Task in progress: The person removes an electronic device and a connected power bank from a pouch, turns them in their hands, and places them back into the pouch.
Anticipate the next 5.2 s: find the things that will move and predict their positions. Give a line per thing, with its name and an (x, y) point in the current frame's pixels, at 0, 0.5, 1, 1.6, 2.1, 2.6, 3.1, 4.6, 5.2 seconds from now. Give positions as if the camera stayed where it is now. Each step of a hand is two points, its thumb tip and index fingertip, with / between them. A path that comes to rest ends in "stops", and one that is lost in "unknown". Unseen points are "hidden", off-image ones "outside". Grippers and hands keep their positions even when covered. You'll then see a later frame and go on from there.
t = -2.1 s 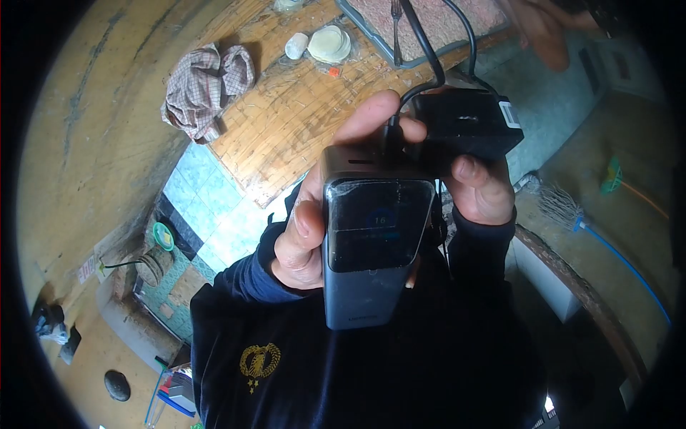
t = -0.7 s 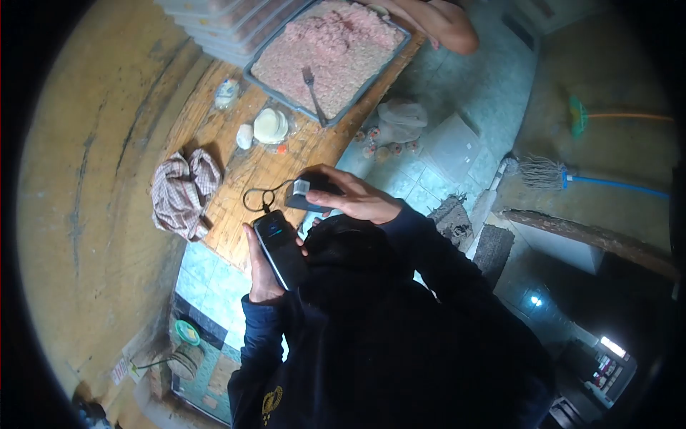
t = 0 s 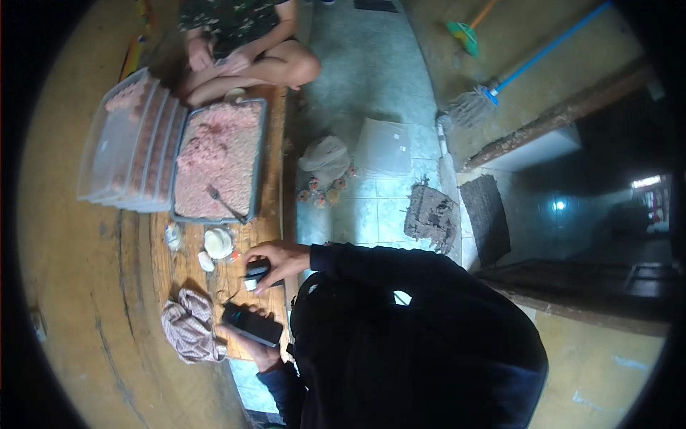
gray power bank: (252, 324) hidden hidden hidden (191, 410) (253, 315) (301, 303) (296, 293) (283, 306)
black electronic device with white label: (258, 273) (216, 390) (225, 392) (222, 381) (217, 359) (287, 278) (328, 263) (338, 258) (331, 280)
left hand: (215, 328)/(241, 307) (188, 384)/(198, 334) (192, 382)/(201, 326) (197, 383)/(205, 319) (196, 399)/(199, 324) (245, 339)/(262, 292) (258, 302)/(309, 283) (302, 298)/(302, 277) (270, 308)/(295, 282)
right hand: (261, 296)/(246, 267) outside/(186, 399) outside/(192, 414) outside/(182, 389) (253, 393)/(184, 350) (288, 278)/(265, 274) (319, 261)/(308, 256) (343, 274)/(320, 267) (340, 292)/(315, 278)

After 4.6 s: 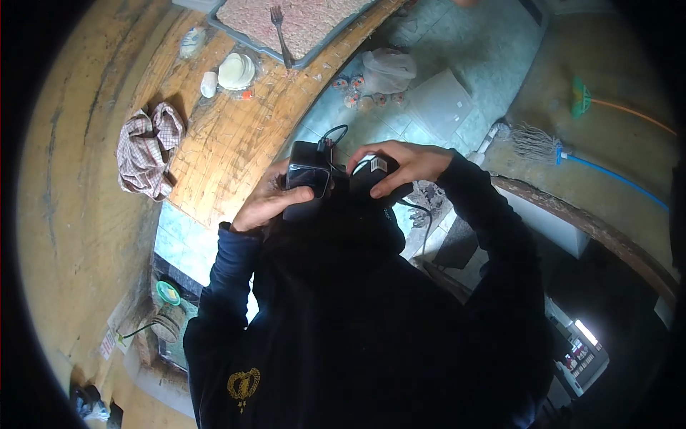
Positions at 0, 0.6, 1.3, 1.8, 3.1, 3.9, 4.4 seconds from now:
gray power bank: (307, 184) (279, 190) (266, 199) (273, 215) (239, 250) (256, 241) (272, 253)
black electronic device with white label: (378, 178) (351, 194) (335, 205) (335, 209) (309, 215) hidden hidden
left hand: (313, 196)/(323, 170) (265, 185)/(308, 169) (231, 199)/(291, 176) (243, 218)/(302, 198) (228, 283)/(274, 235) (253, 272)/(278, 215) (266, 281)/(288, 221)
right hand: (373, 200)/(348, 172) (351, 214)/(333, 179) (333, 234)/(323, 190) (335, 228)/(336, 193) (322, 230)/(337, 203) (309, 238)/(296, 195) (288, 265)/(246, 237)

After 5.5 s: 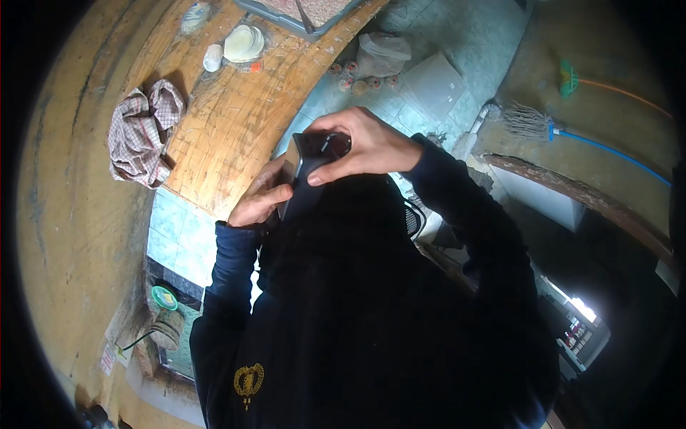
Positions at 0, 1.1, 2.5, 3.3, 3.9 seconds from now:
gray power bank: (301, 174) (312, 139) (343, 153) (347, 153) (342, 176)
left hand: (286, 191)/(301, 157) (300, 197)/(302, 186) (300, 226)/(296, 219) (299, 202)/(296, 187) (296, 202)/(302, 159)
right hand: (317, 184)/(309, 146) (334, 119)/(342, 120) (371, 138)/(349, 134) (375, 159)/(364, 128) (360, 192)/(339, 154)

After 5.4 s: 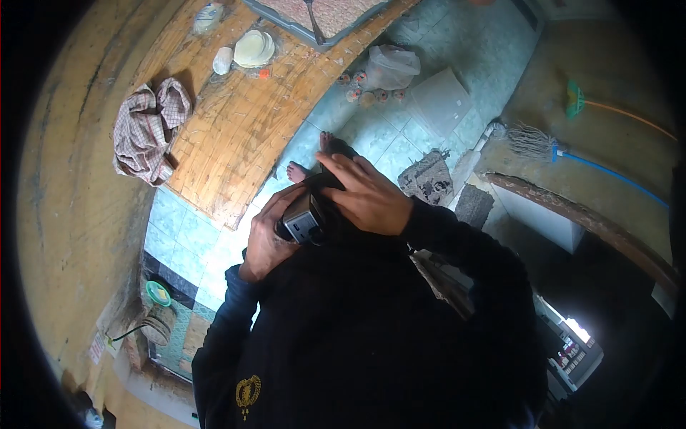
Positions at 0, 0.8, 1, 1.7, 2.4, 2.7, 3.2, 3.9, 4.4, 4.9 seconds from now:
gray power bank: (304, 221) (316, 213) (319, 208) (322, 212) (324, 211) (322, 212) (325, 210) (331, 202) stops
left hand: (307, 229)/(302, 187) (305, 233)/(310, 188) (294, 228)/(308, 183) (292, 195)/(306, 178) (302, 197)/(311, 187) (297, 200)/(312, 183) (311, 189)/(332, 174) (318, 195)/(337, 182) (324, 194)/(342, 181) (329, 196)/(348, 182)
right hand: (342, 205)/(328, 192) (351, 219)/(341, 201) (347, 222)/(336, 195) (326, 234)/(330, 197) (350, 226)/(329, 193) (384, 217)/(380, 203) (375, 224)/(385, 204) (360, 226)/(384, 201) (363, 222)/(393, 208) (366, 226)/(402, 215)

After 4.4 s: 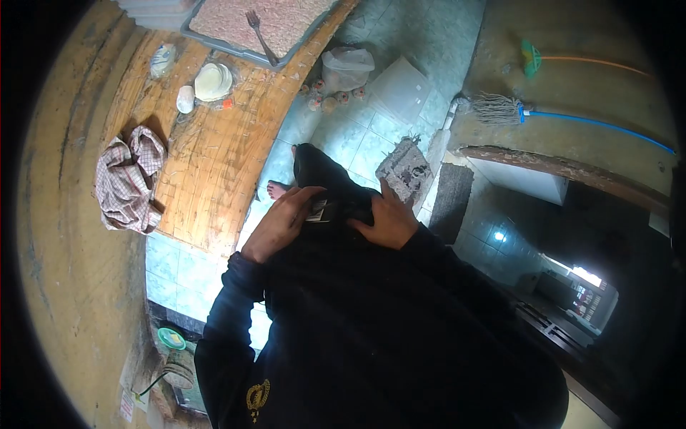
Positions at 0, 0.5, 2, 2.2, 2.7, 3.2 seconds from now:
gray power bank: (317, 211) (318, 216) (333, 211) (331, 205) (342, 185) hidden
left hand: (308, 205)/(322, 189) (313, 206)/(327, 189) (323, 200)/(334, 185) (319, 197)/(330, 182) (325, 182)/(332, 172) (322, 182)/(334, 169)
right hand: (351, 223)/(375, 203) (354, 226)/(385, 208) (386, 242)/(419, 227) (391, 242)/(424, 222) (418, 236)/(426, 209) (369, 241)/(369, 207)

